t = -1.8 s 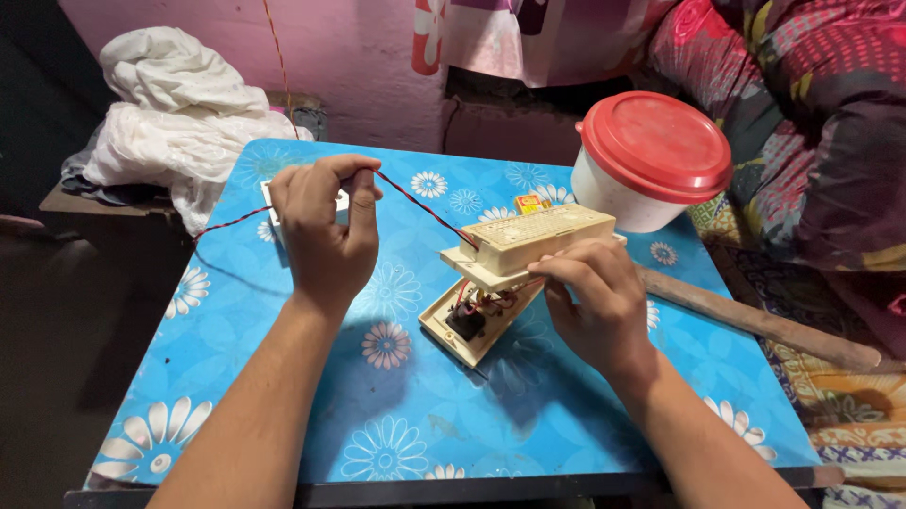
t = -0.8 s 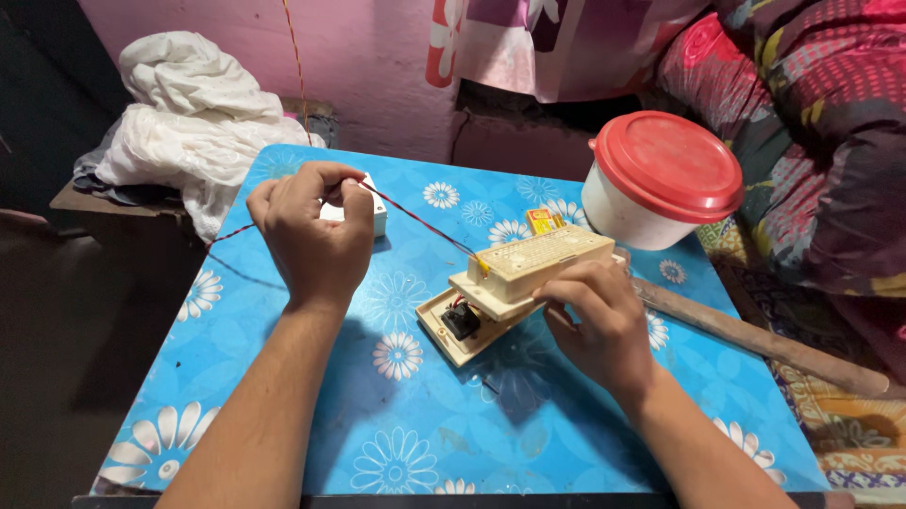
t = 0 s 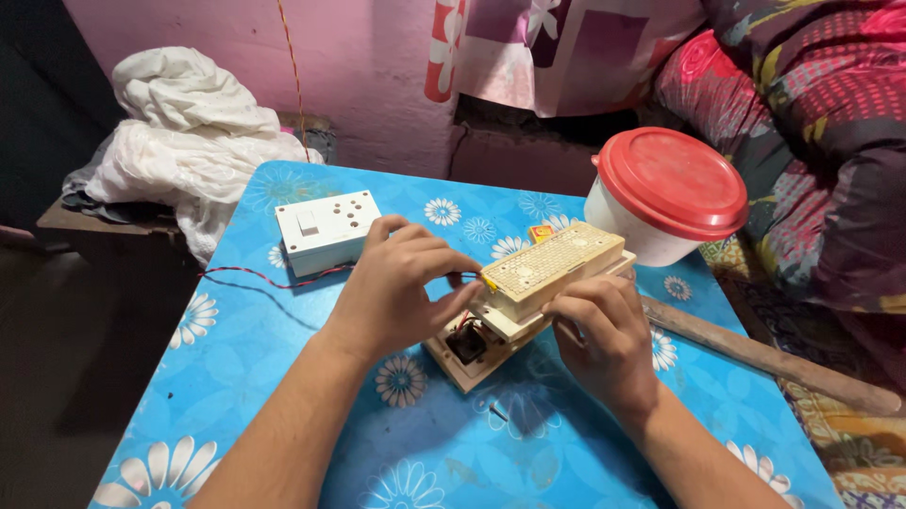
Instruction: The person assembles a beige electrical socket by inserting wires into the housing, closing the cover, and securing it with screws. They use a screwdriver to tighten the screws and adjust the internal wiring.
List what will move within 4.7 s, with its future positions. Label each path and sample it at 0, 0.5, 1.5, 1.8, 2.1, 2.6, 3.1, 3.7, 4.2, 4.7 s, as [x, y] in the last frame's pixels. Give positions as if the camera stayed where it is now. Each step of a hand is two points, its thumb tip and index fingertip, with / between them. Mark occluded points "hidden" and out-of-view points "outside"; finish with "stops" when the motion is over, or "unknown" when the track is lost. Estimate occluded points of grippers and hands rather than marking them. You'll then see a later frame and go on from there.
beige socket back housing: [553, 271] [553, 289] [528, 294] [521, 299] [517, 302] [516, 302] [516, 302] [503, 304] stops
beige faceplate with sockets and switch: [478, 348] [478, 348] [478, 348] [478, 348] [478, 348] [478, 348] [478, 348] [506, 349] stops
red and black twisted wire: [328, 273] [303, 275] [289, 276] [289, 272] [298, 269] [295, 271] stops
left hand: [472, 289]/[474, 277] [447, 272]/[434, 276] [444, 305]/[438, 302] [429, 312]/[426, 309] [432, 305]/[430, 304] [426, 304]/[431, 303] [423, 300]/[433, 292] [461, 319]/[438, 297] [438, 356]/[448, 289] [439, 370]/[446, 292]
right hand: [558, 312]/[552, 305] [546, 332]/[544, 326] [538, 343]/[528, 331] [528, 363]/[522, 340] [555, 333]/[565, 260] [548, 335]/[566, 253] [539, 344]/[564, 251] [525, 349]/[564, 265] [532, 360]/[558, 267] [543, 368]/[552, 283]

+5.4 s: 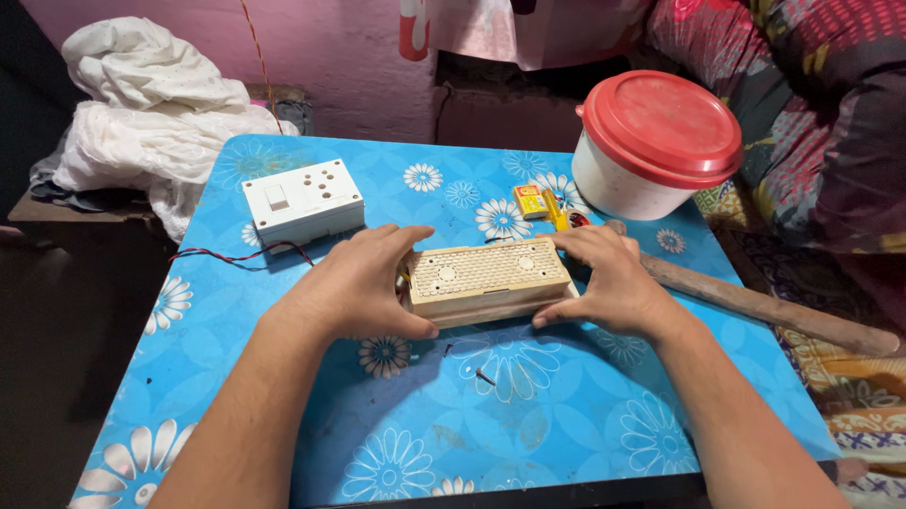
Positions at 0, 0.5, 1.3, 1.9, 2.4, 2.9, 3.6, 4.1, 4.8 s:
beige socket back housing: [488, 276] [490, 276] [485, 264] [481, 231] [480, 265] [478, 298] stops
beige faceplate with sockets and switch: [493, 314] [497, 316] [497, 305] [493, 281] [485, 260] [477, 266] [468, 269] [456, 272] [468, 271]
red and black twisted wire: [258, 253] [258, 253] [254, 253] [249, 258] [241, 266] stops
left hand: [425, 335]/[429, 230] [427, 334]/[434, 233] [420, 317]/[421, 239] [411, 252]/[415, 244] [385, 206]/[392, 255] [410, 261]/[396, 237] [388, 316]/[392, 210] [387, 313]/[398, 216] [398, 311]/[400, 223]
right hand: [540, 331]/[544, 242] [537, 330]/[541, 240] [543, 322]/[554, 241] [555, 284]/[555, 260] [555, 247]/[571, 296] [545, 249]/[560, 305] [537, 315]/[543, 230] [537, 315]/[540, 229] [536, 317]/[536, 234]

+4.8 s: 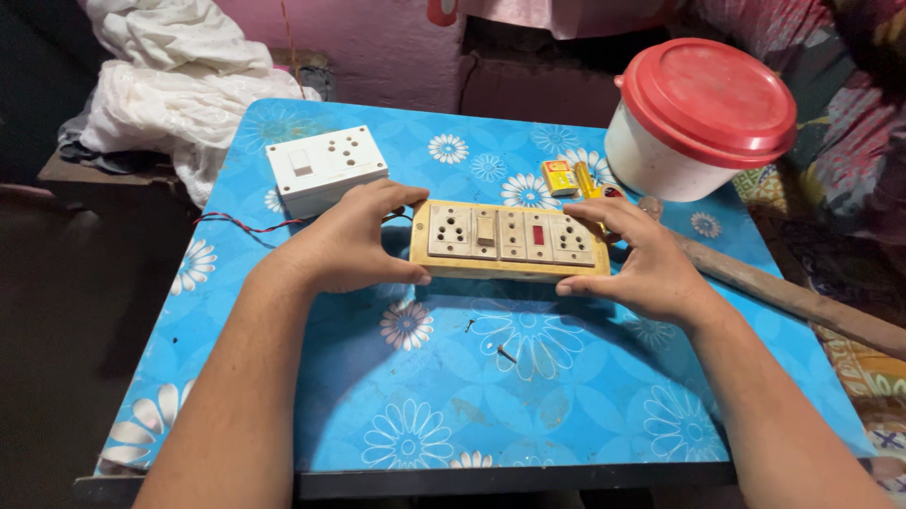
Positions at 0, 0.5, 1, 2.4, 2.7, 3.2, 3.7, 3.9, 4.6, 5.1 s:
beige socket back housing: [507, 276] [507, 275] [504, 271] [504, 272] [505, 274] [504, 273] [504, 273] [505, 273] [504, 272] [514, 253]
left hand: [420, 284]/[424, 193] [421, 285]/[427, 195] [426, 281]/[421, 195] [427, 286]/[418, 198] [441, 285]/[432, 198] [441, 286]/[432, 198] [442, 285]/[433, 199] [442, 286]/[433, 198] [437, 288]/[432, 195] [443, 243]/[422, 191]
right hand: [562, 297]/[567, 210] [592, 292]/[585, 210] [587, 289]/[582, 207] [590, 282]/[588, 200] [592, 286]/[589, 204] [589, 294]/[586, 202] [588, 293]/[586, 203] [587, 294]/[584, 202] [587, 298]/[585, 199] [612, 254]/[605, 215]

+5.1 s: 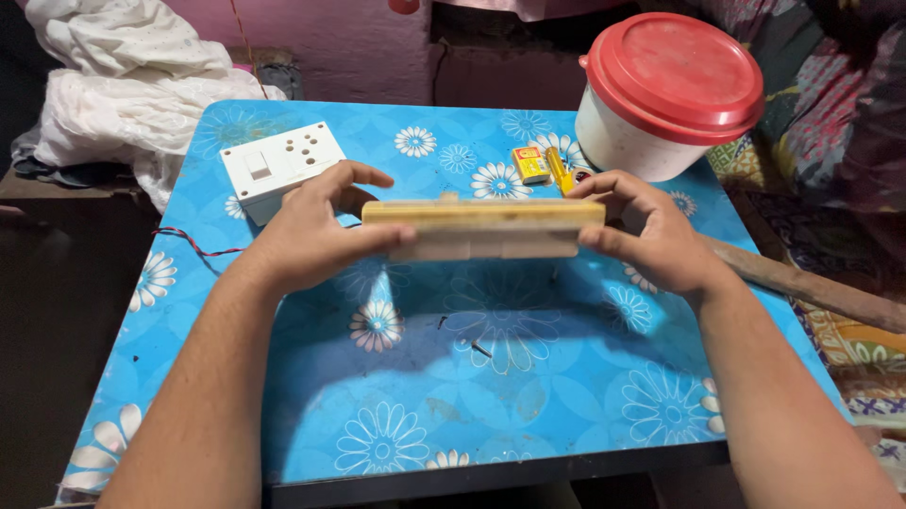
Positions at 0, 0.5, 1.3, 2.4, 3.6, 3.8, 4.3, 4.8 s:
beige socket back housing: [484, 245] [488, 238] [458, 229] [451, 234] [459, 233] stops
beige faceplate with sockets and switch: [483, 212] [486, 197] [458, 270] [451, 273] [460, 273] stops
left hand: [407, 240]/[386, 188] [370, 172]/[390, 236] [385, 218]/[362, 211] [385, 221]/[368, 198] [385, 291]/[388, 191] [386, 290]/[387, 181] [386, 290]/[389, 189] [387, 288]/[397, 187]
right hand: [583, 239]/[575, 200] [597, 191]/[581, 246] [542, 287]/[540, 201] [531, 291]/[534, 212] [538, 284]/[531, 206] stops

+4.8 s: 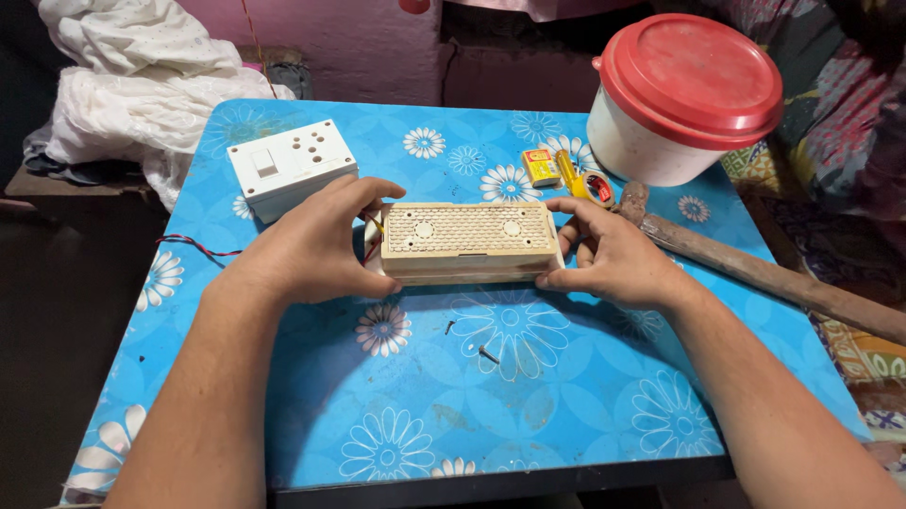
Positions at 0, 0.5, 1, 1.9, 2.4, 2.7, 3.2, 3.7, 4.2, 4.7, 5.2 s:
beige socket back housing: [469, 235] [469, 235] [470, 239] [467, 242] [460, 245] [458, 245] [456, 253] stops
beige faceplate with sockets and switch: [469, 279] [469, 277] [471, 281] [466, 282] [459, 288] [459, 289] [496, 303] [501, 305] [501, 306] [504, 301] [502, 299]
left hand: [392, 290]/[403, 188] [392, 289]/[391, 181] [393, 300]/[395, 206] [402, 297]/[397, 216] [400, 299]/[396, 215] [400, 298]/[396, 200] [479, 319]/[472, 203] [477, 317]/[447, 231] [475, 317]/[441, 237] [477, 311]/[440, 232] [472, 310]/[436, 226]
right hand: [544, 289]/[539, 208] [546, 291]/[542, 211] [543, 291]/[540, 206] [538, 298]/[540, 218] [539, 315]/[527, 233] [535, 314]/[531, 232] [516, 325]/[525, 236] [518, 329]/[520, 240] [517, 331]/[523, 241] [525, 327]/[515, 231] [588, 307]/[578, 284]

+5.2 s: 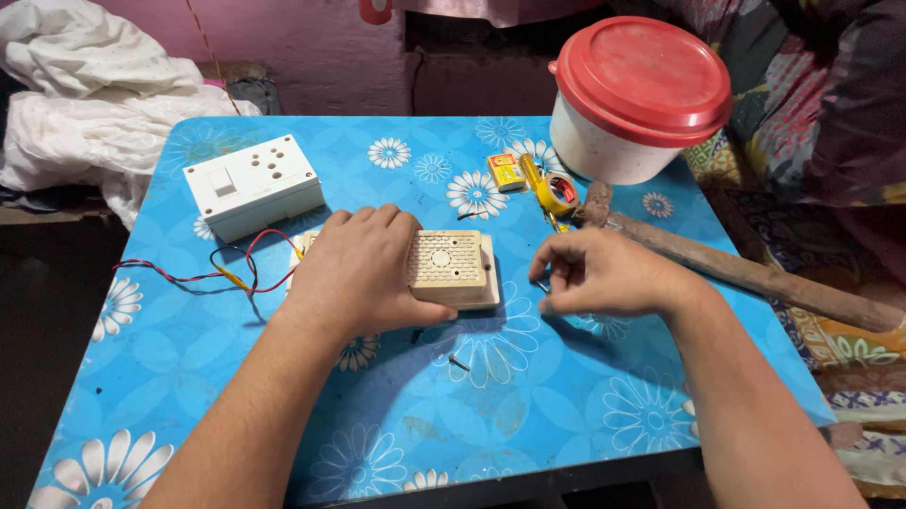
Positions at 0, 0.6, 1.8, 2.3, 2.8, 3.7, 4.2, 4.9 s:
beige socket back housing: [416, 263] [414, 260] [417, 258] [414, 254] [416, 251] [421, 243] [407, 242] [424, 231]
beige faceplate with sockets and switch: [470, 308] [464, 300] [467, 295] [465, 290] [470, 287] [471, 279] [415, 277] [429, 281]
red and black twisted wire: [198, 277] [198, 277] [198, 277] [198, 277] [198, 277] [198, 277] [145, 277] [163, 268]
small silver screw: [542, 287] [530, 259] [495, 258] [486, 250] [482, 238] hidden hidden hidden
left hand: [441, 321]/[402, 241] [439, 310]/[421, 225] [442, 309]/[421, 220] [443, 307]/[415, 219] [447, 303]/[400, 233] [449, 296]/[400, 225] [476, 237]/[436, 270] [482, 215]/[459, 274]
right hand: [556, 311]/[545, 289] [541, 266]/[530, 250] [508, 267]/[504, 259] [493, 263]/[492, 253] [497, 248]/[484, 232] [526, 217]/[522, 213] [532, 236]/[509, 223] [522, 220]/[515, 232]

